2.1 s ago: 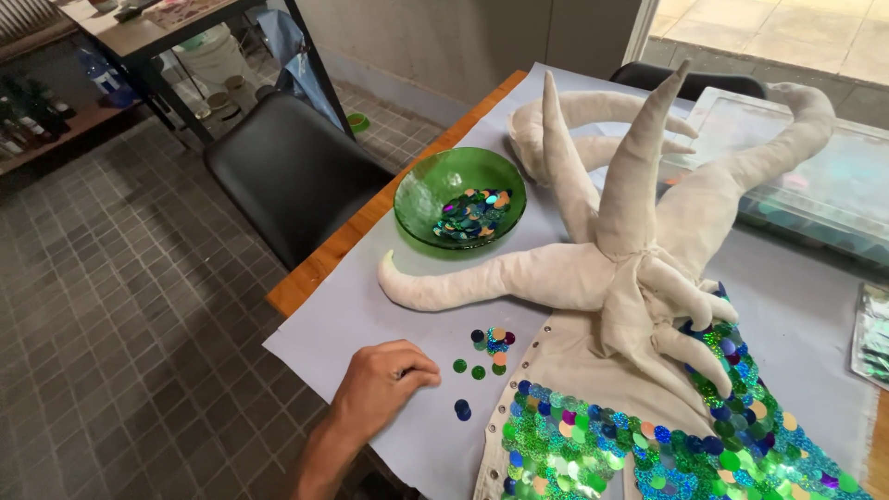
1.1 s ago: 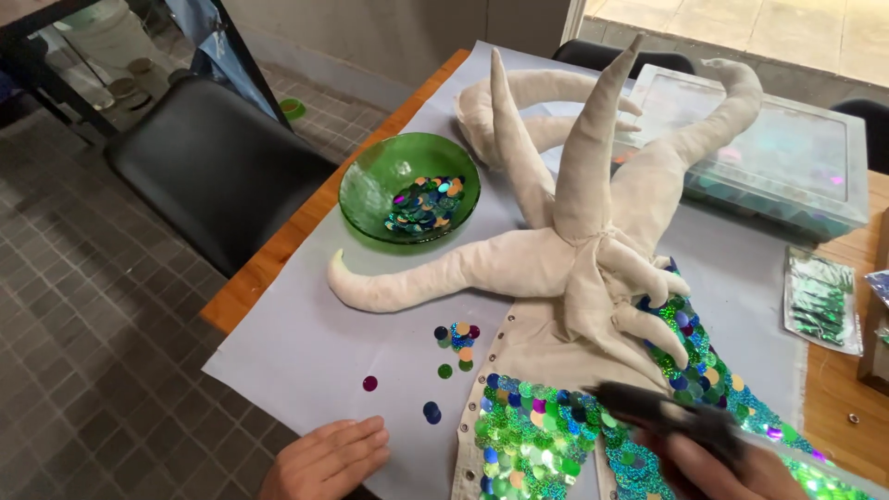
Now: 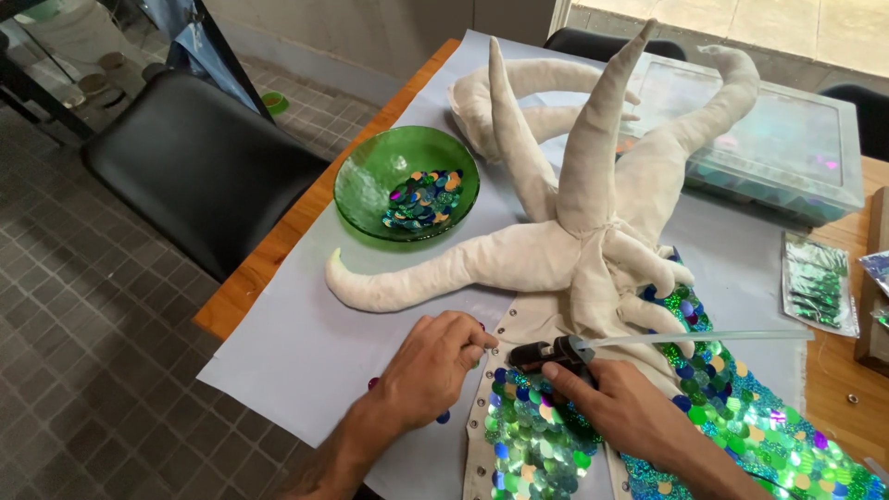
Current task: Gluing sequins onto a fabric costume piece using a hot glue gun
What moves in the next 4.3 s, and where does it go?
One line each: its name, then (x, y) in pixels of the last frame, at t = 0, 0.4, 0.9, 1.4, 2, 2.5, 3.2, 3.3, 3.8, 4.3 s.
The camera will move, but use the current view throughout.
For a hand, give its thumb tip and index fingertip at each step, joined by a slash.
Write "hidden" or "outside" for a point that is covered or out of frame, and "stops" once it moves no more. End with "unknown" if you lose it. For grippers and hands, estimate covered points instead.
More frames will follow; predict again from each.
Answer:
black hot glue gun: (556, 354) (548, 352) (547, 346) (563, 348) (605, 369) (690, 402) (695, 403) (697, 402) (692, 402) (592, 372)
left hand: (479, 347)/(491, 348) (487, 351)/(493, 342) (482, 349)/(482, 346) (501, 358)/(501, 357) (498, 350)/(499, 350) (461, 390)/(499, 359) (415, 347)/(432, 322) (408, 363)/(417, 353) (438, 413)/(445, 396) (464, 361)/(477, 353)
right hand: (543, 363)/(592, 405) (537, 362)/(589, 402) (537, 356)/(565, 413) (555, 355)/(570, 415) (595, 388)/(586, 422) (707, 424)/(653, 405) (708, 423)/(653, 428) (706, 425)/(652, 429) (704, 425)/(654, 405) (584, 386)/(584, 431)

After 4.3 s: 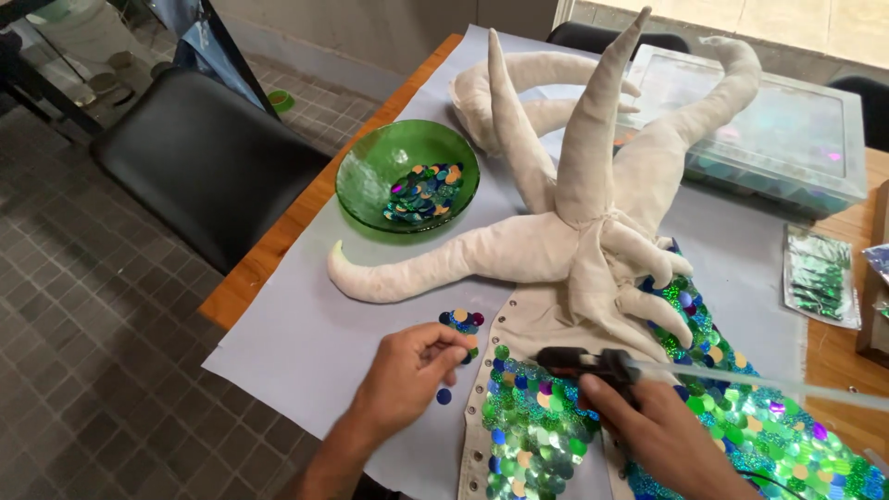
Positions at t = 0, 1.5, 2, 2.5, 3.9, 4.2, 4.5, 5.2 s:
black hot glue gun: (590, 364) (584, 354) (613, 363) (681, 390) (662, 390) (643, 391) (592, 366) (573, 352)
round green sequin: hidden hidden hidden hidden (451, 359) (464, 360) (477, 362) (514, 367)
left hand: (463, 353)/(476, 345) (507, 351)/(499, 327) (509, 348)/(502, 323) (474, 374)/(509, 352) (425, 362)/(459, 345) (423, 476)/(422, 429) (412, 490)/(405, 455) (499, 362)/(510, 372)
right hand: (582, 378)/(582, 423) (576, 360)/(597, 420) (607, 378)/(600, 423) (682, 404)/(644, 405) (665, 410)/(637, 415) (643, 409)/(619, 423) (584, 379)/(623, 428) (560, 365)/(614, 411)

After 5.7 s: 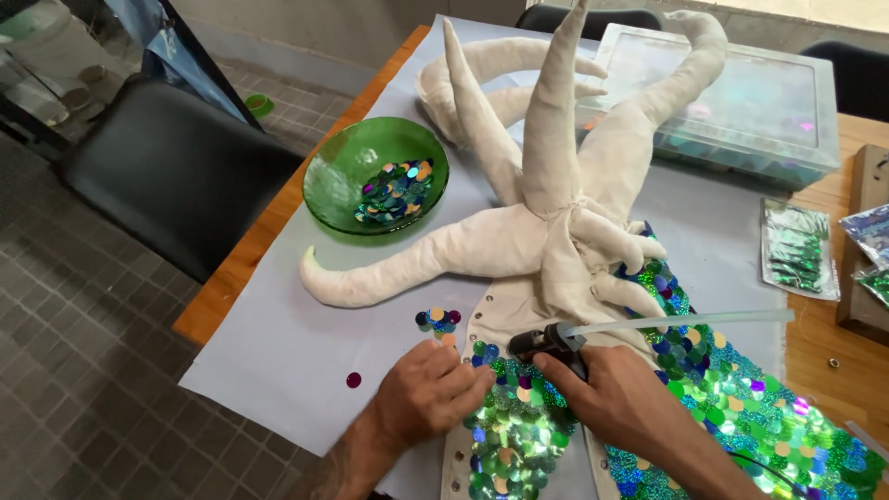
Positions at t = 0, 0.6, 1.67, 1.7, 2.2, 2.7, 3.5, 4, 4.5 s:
black hot glue gun: (549, 342) (578, 325) (574, 351) (570, 352) (586, 331) (593, 331) (644, 388) (656, 388) (684, 402)
round green sequin: hidden hidden (512, 388) (511, 387) (505, 365) (501, 348) stops
left hand: (476, 355)/(489, 373) (513, 394)/(508, 401) (517, 394)/(508, 404) (515, 394)/(506, 404) (483, 353)/(485, 364) (484, 349)/(480, 362) (491, 371)/(502, 349) (459, 367)/(498, 349) (447, 384)/(497, 345)
right hand: (535, 356)/(589, 400) (531, 372)/(535, 348) (530, 377)/(541, 356) (531, 375)/(541, 355) (560, 359)/(554, 343) (568, 357)/(561, 345) (606, 381)/(611, 358) (624, 389)/(645, 371) (630, 396)/(661, 377)

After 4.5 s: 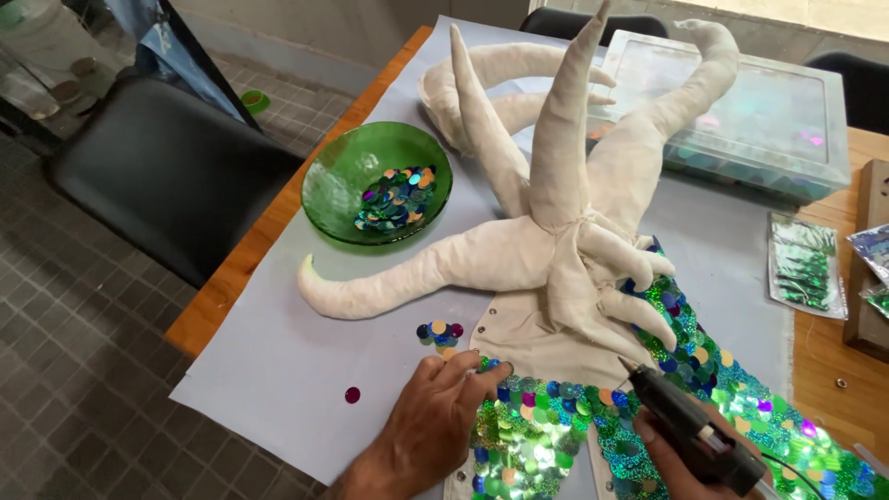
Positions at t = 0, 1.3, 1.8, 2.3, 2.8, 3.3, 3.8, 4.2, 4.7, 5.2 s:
black hot glue gun: (694, 426) (662, 423) (609, 402) (566, 370) (565, 365) (563, 365) (575, 363) (594, 371) (626, 383) (643, 393)
round peach sequin: (438, 326) hidden hidden hidden (505, 415) (505, 422) (513, 383) (518, 373) stops
left hand: (451, 402)/(502, 364) (440, 329)/(436, 330) (426, 334)/(422, 337) (471, 391)/(479, 385) (505, 425)/(503, 422) (502, 421)/(504, 424) (513, 380)/(495, 393) (501, 360)/(503, 380) (491, 377)/(516, 372) (476, 387)/(519, 369)
right hand: (639, 419)/(670, 399) (617, 426)/(647, 394) (594, 416)/(597, 422) (553, 376)/(610, 424) (550, 368)/(604, 421) (547, 370)/(609, 419) (559, 369)/(602, 426) (579, 376)/(637, 436) (615, 391)/(642, 445) (642, 402)/(620, 432)

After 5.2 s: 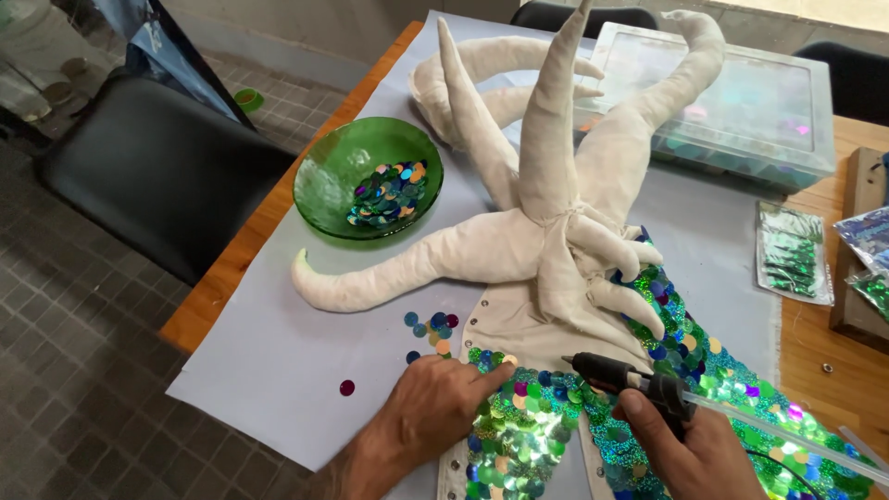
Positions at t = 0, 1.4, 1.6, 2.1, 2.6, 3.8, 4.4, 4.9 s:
black hot glue gun: (632, 382) (689, 389) (676, 387) (633, 384) (573, 361) (566, 356) stops
glittery blue sequin: hidden hidden hidden hidden hidden (412, 375) (412, 371) (455, 369)
left hand: (468, 380)/(509, 361) (453, 344)/(469, 316) (438, 330)/(444, 301) (433, 326)/(434, 325) (483, 371)/(489, 363) (415, 373)/(412, 352) (410, 371)/(409, 349) (461, 381)/(463, 369)
right hand: (631, 391)/(610, 421) (692, 393)/(686, 392) (676, 390)/(659, 399) (632, 392)/(610, 411) (558, 367)/(602, 417) (552, 361)/(601, 405) stops

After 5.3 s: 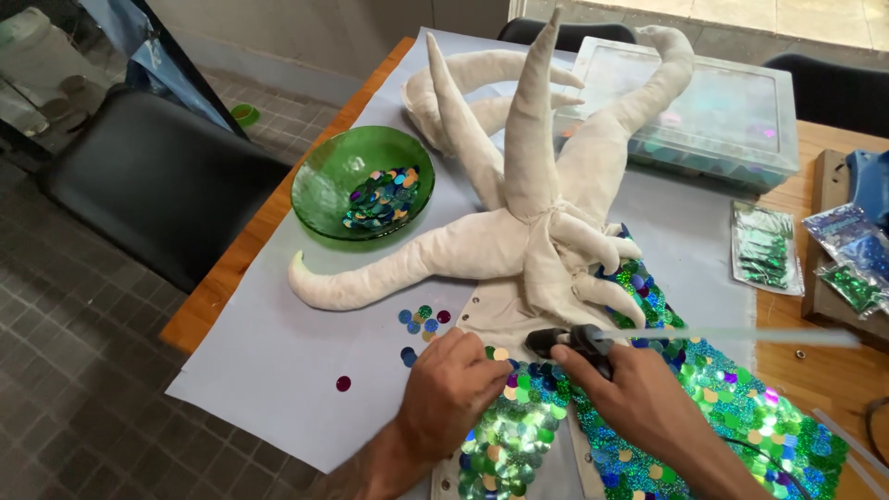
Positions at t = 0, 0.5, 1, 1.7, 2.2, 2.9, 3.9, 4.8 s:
black hot glue gun: (571, 343) (616, 368) (609, 371) (612, 372) (605, 372) (603, 374) (606, 369) (609, 370)
glittery blue sequin: (480, 353) (519, 351) (516, 355) (514, 357) (513, 359) (515, 353) stops
left hand: (510, 371)/(504, 369) (511, 354)/(507, 364) (512, 357)/(513, 353) (503, 371)/(505, 371) (506, 361)/(507, 360) (506, 350)/(507, 356) (482, 392)/(515, 356) (424, 338)/(429, 311)
right hand: (553, 350)/(598, 400) (606, 373)/(637, 424) (597, 378)/(630, 433) (601, 378)/(628, 436) (594, 381)/(637, 437) (594, 381)/(631, 444) (602, 375)/(618, 428) (602, 372)/(628, 436)

